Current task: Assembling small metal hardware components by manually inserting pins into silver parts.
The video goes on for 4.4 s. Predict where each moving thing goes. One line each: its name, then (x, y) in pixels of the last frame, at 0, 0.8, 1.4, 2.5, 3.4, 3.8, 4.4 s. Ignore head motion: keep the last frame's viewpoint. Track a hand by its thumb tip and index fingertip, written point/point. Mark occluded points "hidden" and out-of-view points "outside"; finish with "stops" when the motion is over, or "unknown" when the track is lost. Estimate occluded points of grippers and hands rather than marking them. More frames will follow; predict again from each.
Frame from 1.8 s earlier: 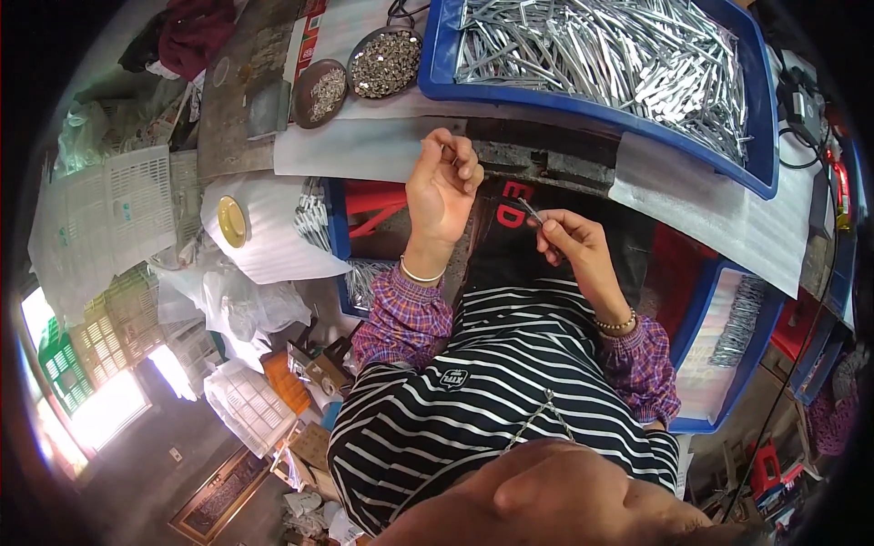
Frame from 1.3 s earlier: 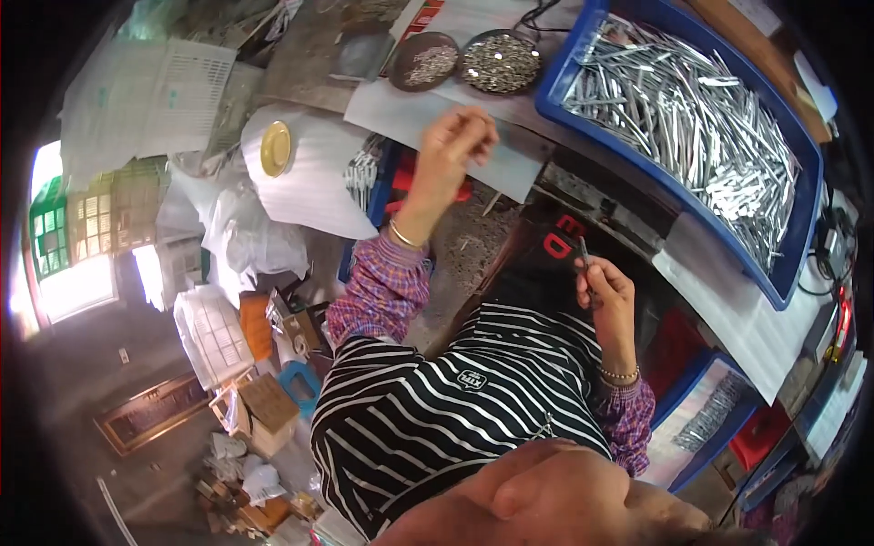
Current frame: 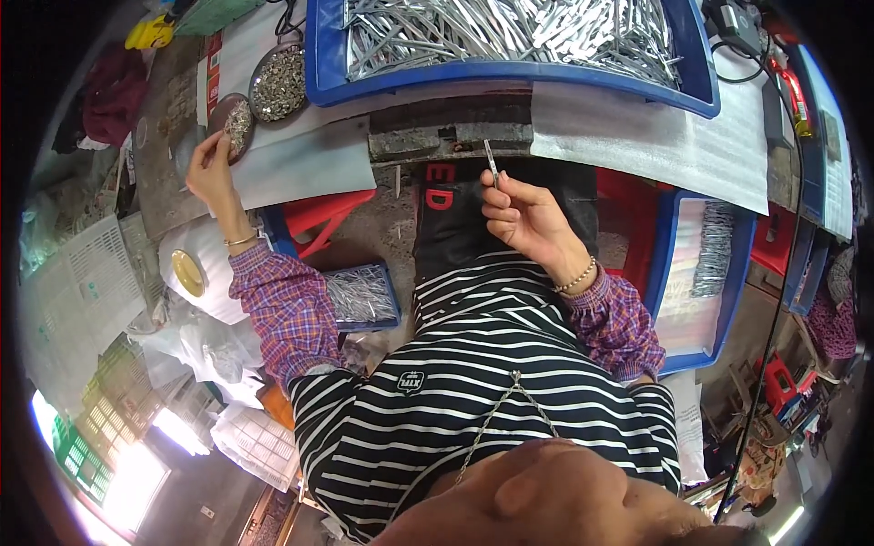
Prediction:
slim silver metal strip: (492, 164) (491, 164) (484, 173) (484, 182) (478, 173) (349, 174) (343, 177)
left hand: (224, 136)/(220, 131) (376, 163)/(367, 147) (476, 176)/(468, 159) (480, 187)/(479, 182) (478, 181)/(478, 170) (350, 183)/(348, 170) (339, 184)/(340, 173)
right hand: (504, 174)/(486, 181) (503, 177)/(482, 180) (496, 184)/(487, 175) (495, 191)/(489, 187) (492, 188)/(484, 183) (440, 191)/(428, 174) (316, 99)/(320, 97)

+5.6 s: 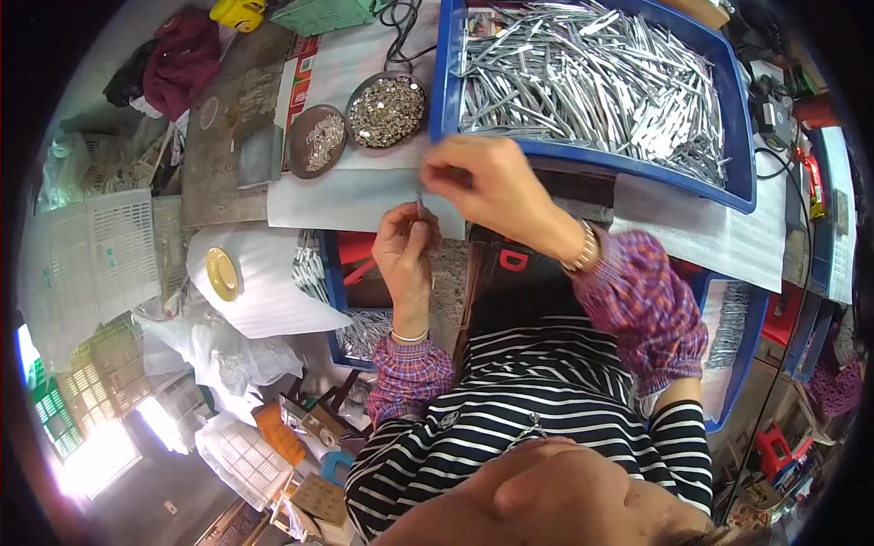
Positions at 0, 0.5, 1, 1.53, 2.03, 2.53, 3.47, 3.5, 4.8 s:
slim silver metal strip: (419, 207) (548, 227) (551, 232) (558, 226) (556, 223) (558, 229) (552, 227) (552, 227) (558, 231)
left hand: (419, 221)/(415, 208) (537, 238)/(541, 224) (541, 238)/(545, 226) (548, 240)/(551, 228) (550, 238)/(553, 225) (549, 241)/(552, 228) (545, 241)/(547, 229) (545, 241)/(546, 229) (548, 244)/(553, 232)
right hand: (442, 181)/(438, 172) (561, 229)/(554, 212) (562, 234)/(557, 217) (562, 234)/(561, 225) (561, 233)/(564, 226) (565, 235)/(561, 231) stops

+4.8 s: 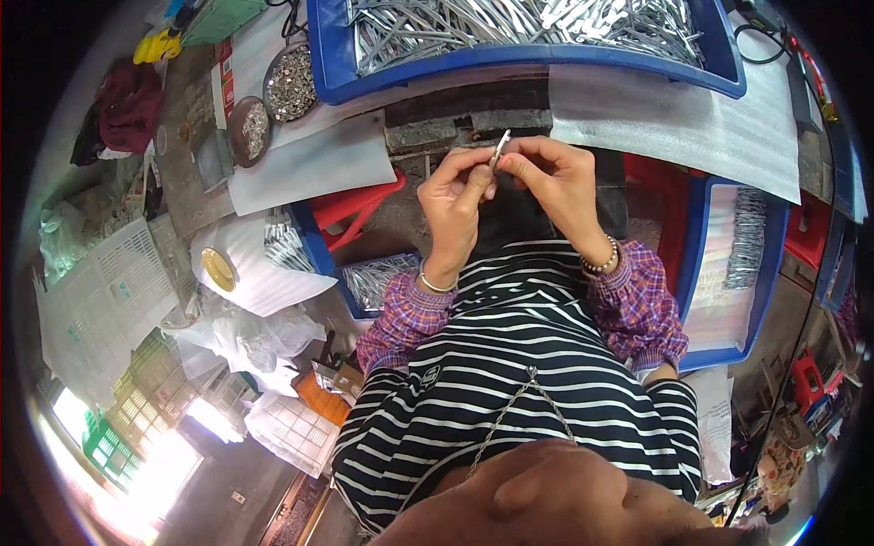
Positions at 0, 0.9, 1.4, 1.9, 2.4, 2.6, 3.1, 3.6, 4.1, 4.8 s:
slim silver metal strip: (498, 152) (433, 156) (365, 124) (277, 193) (370, 122) (381, 141) (450, 177) (199, 198) (431, 157) (525, 160)
left hand: (491, 168)/(494, 154) (412, 166)/(414, 161) (347, 138)/(349, 131) (277, 195)/(277, 189) (355, 133)/(357, 126) (373, 148)/(376, 140) (438, 181)/(444, 175) (171, 203)/(178, 197) (358, 148)/(394, 143) (513, 177)/(514, 159)
right hand: (505, 160)/(503, 153) (544, 141)/(543, 140) (538, 154)/(533, 153) (534, 157)/(530, 157) (514, 175)/(509, 169) (506, 182)/(496, 160) (496, 175)/(486, 167) (467, 208)/(459, 201) (489, 186)/(473, 162) (539, 168)/(530, 158)

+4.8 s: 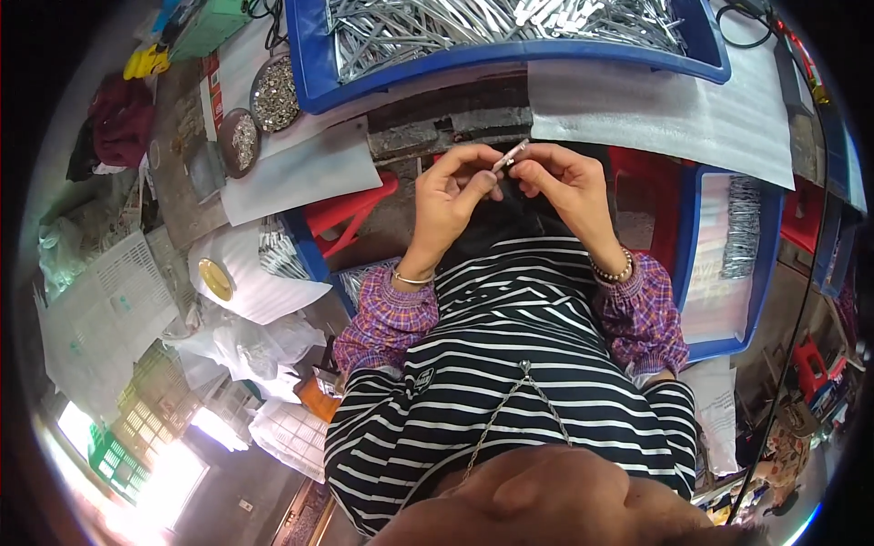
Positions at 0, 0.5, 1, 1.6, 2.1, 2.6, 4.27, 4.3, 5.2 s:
slim silver metal strip: (507, 158) (512, 162) (507, 164) (528, 166) hidden hidden hidden hidden hidden
slim silver metal strip: hidden hidden hidden hidden hidden hidden (421, 121) (450, 147) (504, 172)
left hand: (495, 177)/(496, 159) (510, 187)/(509, 172) (504, 184)/(503, 165) (510, 183)/(509, 162) (516, 187)/(521, 174) (521, 192)/(528, 182) (407, 115)/(403, 100) (429, 136)/(423, 120) (252, 134)/(246, 129)
right hand: (520, 166)/(512, 156) (520, 161)/(519, 158) (518, 159)/(514, 161) (542, 157)/(530, 158) (720, 269)/(714, 255) (738, 275)/(739, 270) (523, 182)/(507, 148) (518, 177)/(501, 142) (504, 182)/(489, 181)

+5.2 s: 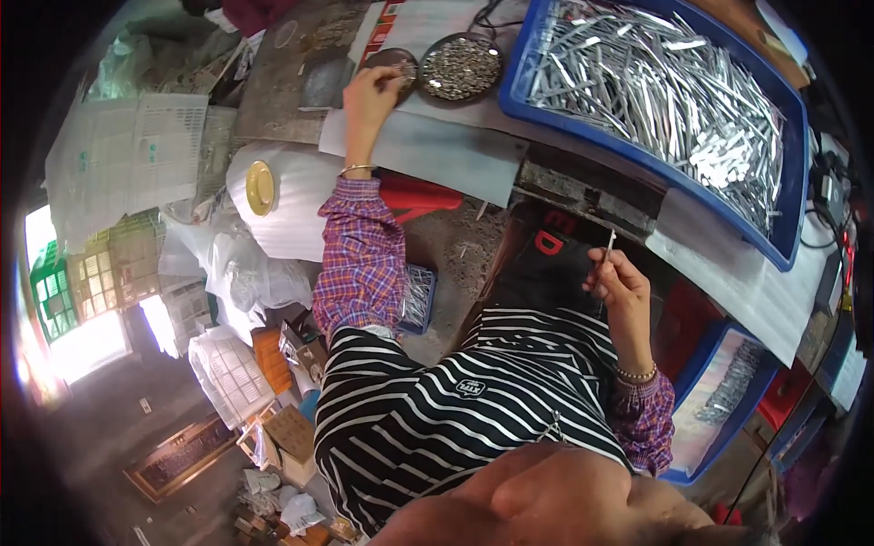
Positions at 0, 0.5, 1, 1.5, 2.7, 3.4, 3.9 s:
left hand: (398, 82)/(395, 73) (374, 78)/(373, 73) (379, 87)/(379, 79) (578, 251)/(577, 242) (590, 264)/(594, 246) (589, 256)/(595, 239) (594, 265)/(595, 233)
right hand: (605, 263)/(591, 255) (608, 259)/(597, 245) (605, 261)/(599, 248) (597, 265)/(598, 253) (600, 270)/(600, 263) (610, 266)/(601, 261) (614, 268)/(609, 270)

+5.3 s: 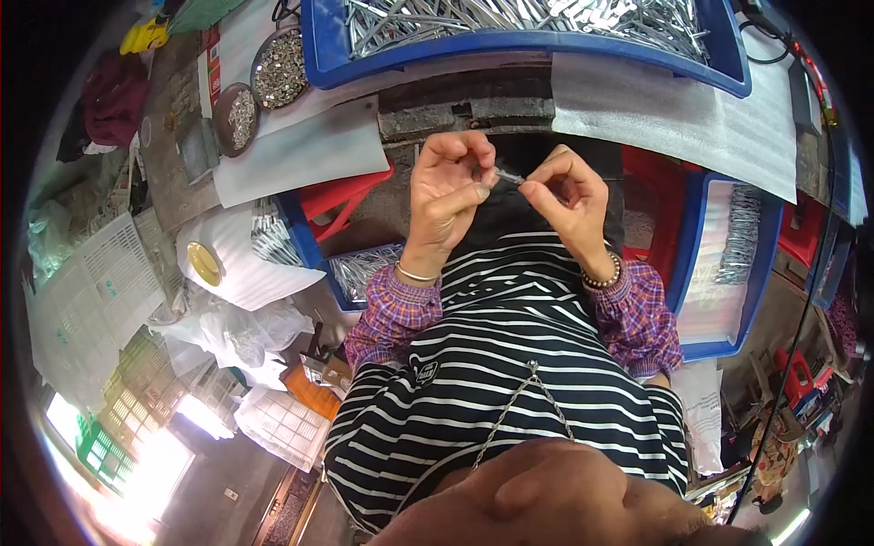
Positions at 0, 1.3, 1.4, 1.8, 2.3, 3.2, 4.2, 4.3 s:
slim silver metal strip: (509, 177) (472, 170) (456, 169) (397, 156) (367, 157) (342, 153) (457, 146) (479, 149)
left hand: (487, 193)/(463, 151) (470, 173)/(473, 163) (445, 165)/(449, 154) (395, 169)/(391, 156) (364, 172)/(359, 163) (344, 168)/(340, 157) (443, 163)/(443, 148) (467, 166)/(468, 151)
right hand: (525, 185)/(535, 183) (494, 197)/(498, 182) (493, 197)/(494, 184) (476, 149)/(466, 139) (307, 92)/(304, 91) (309, 87)/(315, 87) (476, 166)/(474, 162) (486, 167)/(484, 163)

